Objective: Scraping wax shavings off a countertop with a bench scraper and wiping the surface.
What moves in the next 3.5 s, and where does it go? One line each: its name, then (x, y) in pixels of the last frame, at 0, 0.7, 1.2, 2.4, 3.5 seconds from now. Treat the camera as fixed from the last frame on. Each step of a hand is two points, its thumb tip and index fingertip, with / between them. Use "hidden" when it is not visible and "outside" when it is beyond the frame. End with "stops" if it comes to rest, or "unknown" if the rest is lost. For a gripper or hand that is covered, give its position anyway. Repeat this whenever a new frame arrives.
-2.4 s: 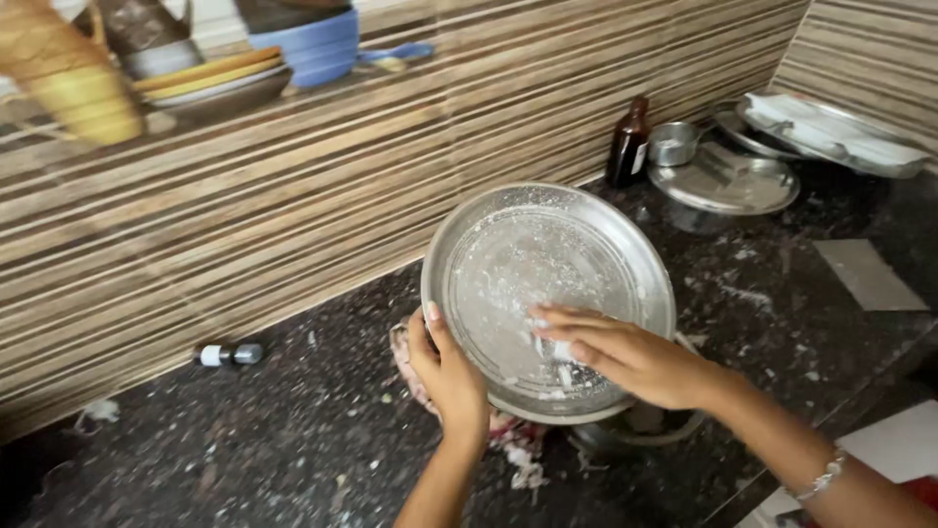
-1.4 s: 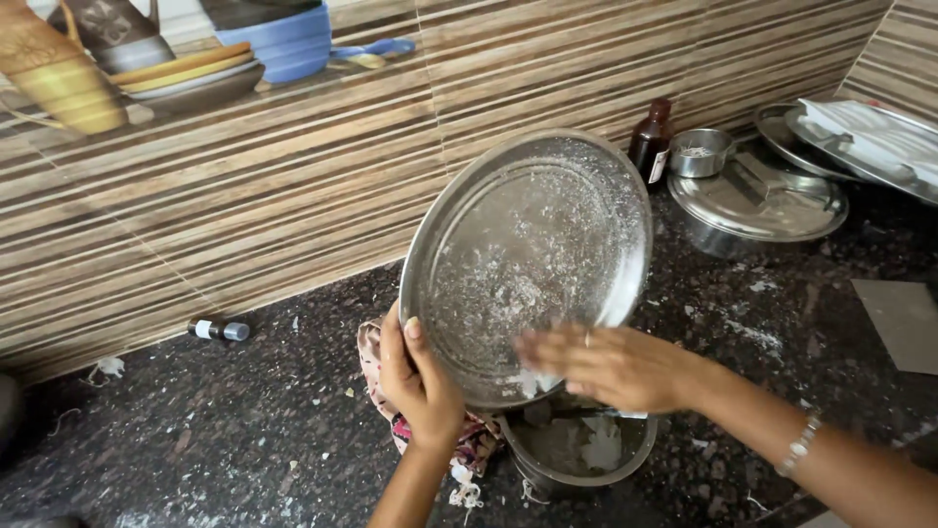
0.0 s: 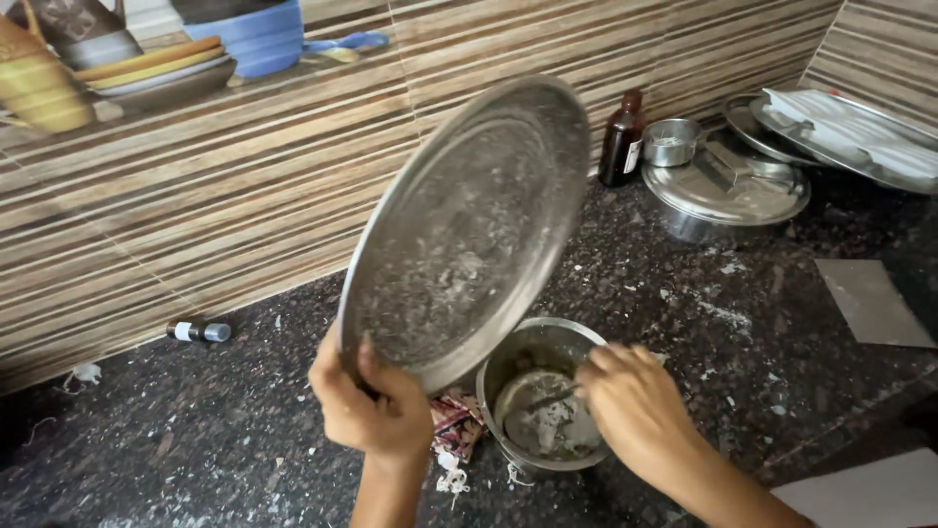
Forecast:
round steel plate: (463, 238) (464, 250) (481, 261) (499, 262) (532, 269)
small steel ladle: (554, 397) (601, 348) (587, 314) (555, 298) (569, 305)
left hand: (359, 345)/(336, 323) (364, 341)/(346, 319) (388, 345)/(371, 317) (400, 342)/(382, 315) (415, 350)/(402, 320)
right hand: (599, 393)/(587, 384) (675, 401)/(674, 384) (619, 365)/(621, 350) (593, 367)/(594, 361) (603, 374)/(602, 371)

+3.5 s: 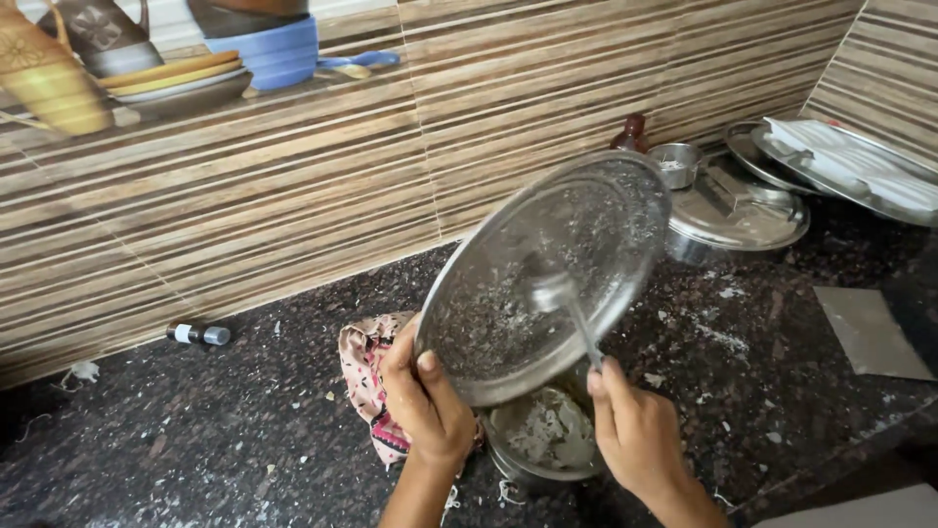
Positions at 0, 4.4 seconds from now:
round steel plate: (542, 279) outside
small steel ladle: (575, 317) (247, 513)
left hand: (427, 354)/(415, 324) outside
right hand: (606, 386)/(606, 382) outside

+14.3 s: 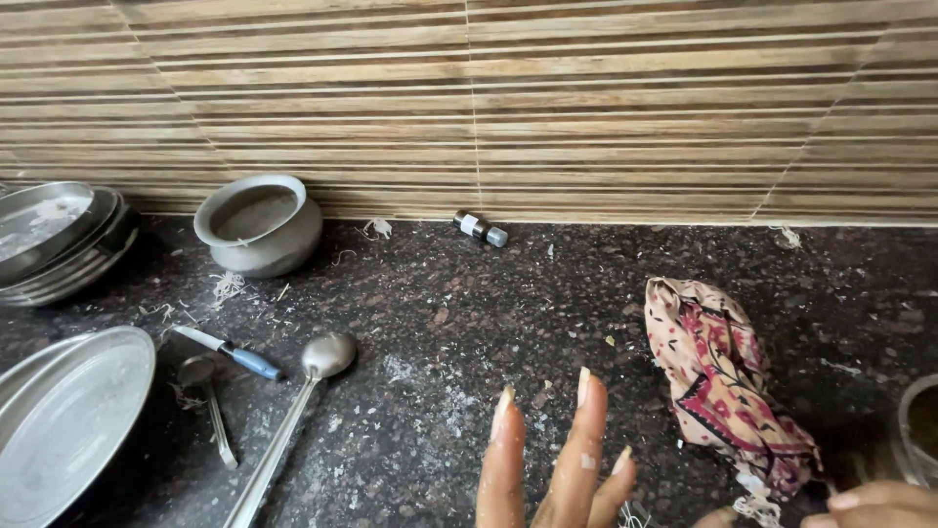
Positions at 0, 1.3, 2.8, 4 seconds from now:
straight-sided steel pot with wax: (916, 433) (916, 433) (924, 510) outside
left hand: (570, 471)/(554, 408) (571, 489)/(484, 368) (782, 476)/(777, 431) outside/(680, 491)
right hand: (838, 527)/(834, 526) (708, 493)/(709, 508) outside outside

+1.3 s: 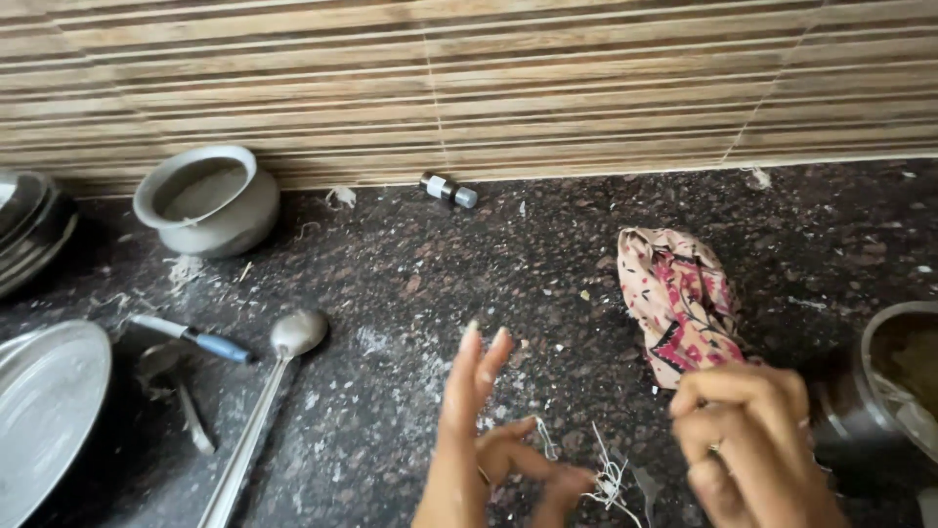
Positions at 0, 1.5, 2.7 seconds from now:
straight-sided steel pot with wax: (887, 393) (892, 438) (823, 504)
left hand: (554, 445)/(461, 332) (760, 416)/(755, 374) (729, 486)/(662, 438)
right hand: (689, 439)/(690, 453) outside outside

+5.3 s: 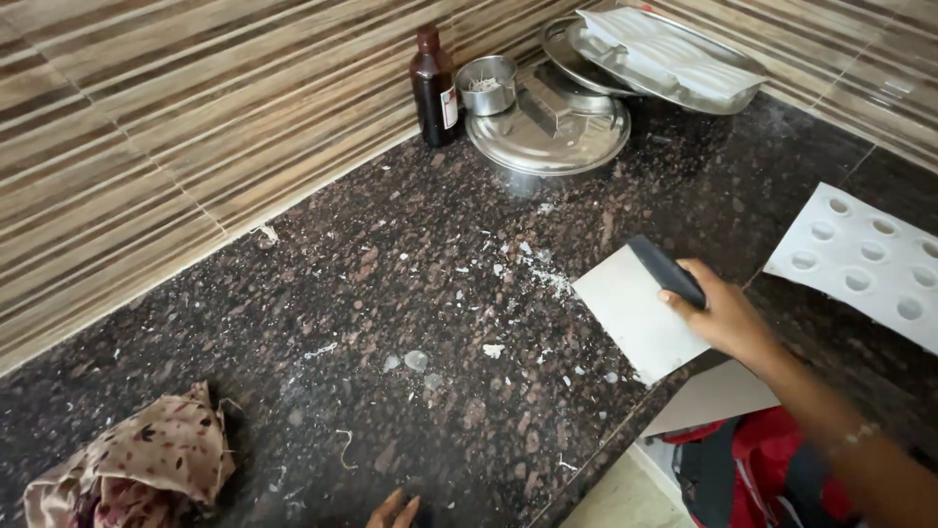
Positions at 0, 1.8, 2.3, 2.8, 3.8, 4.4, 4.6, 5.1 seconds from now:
bench scraper with dark handle: (645, 308) (659, 283) (616, 326) (602, 334) (613, 268) (614, 252) (570, 262) (596, 264)
left hand: (419, 498)/(417, 482) (453, 510)/(450, 501) (462, 517)/(455, 497) (455, 514)/(453, 493) (456, 490)/(462, 471) (453, 489)/(443, 463) (454, 490)/(448, 465) (450, 480)/(448, 462)
right hand: (659, 295)/(673, 265) (659, 268)/(667, 248) (622, 307)/(646, 288) (620, 310)/(644, 289) (626, 245)/(659, 220) (613, 238)/(639, 221) (575, 245)/(592, 225) (585, 248)/(603, 227)

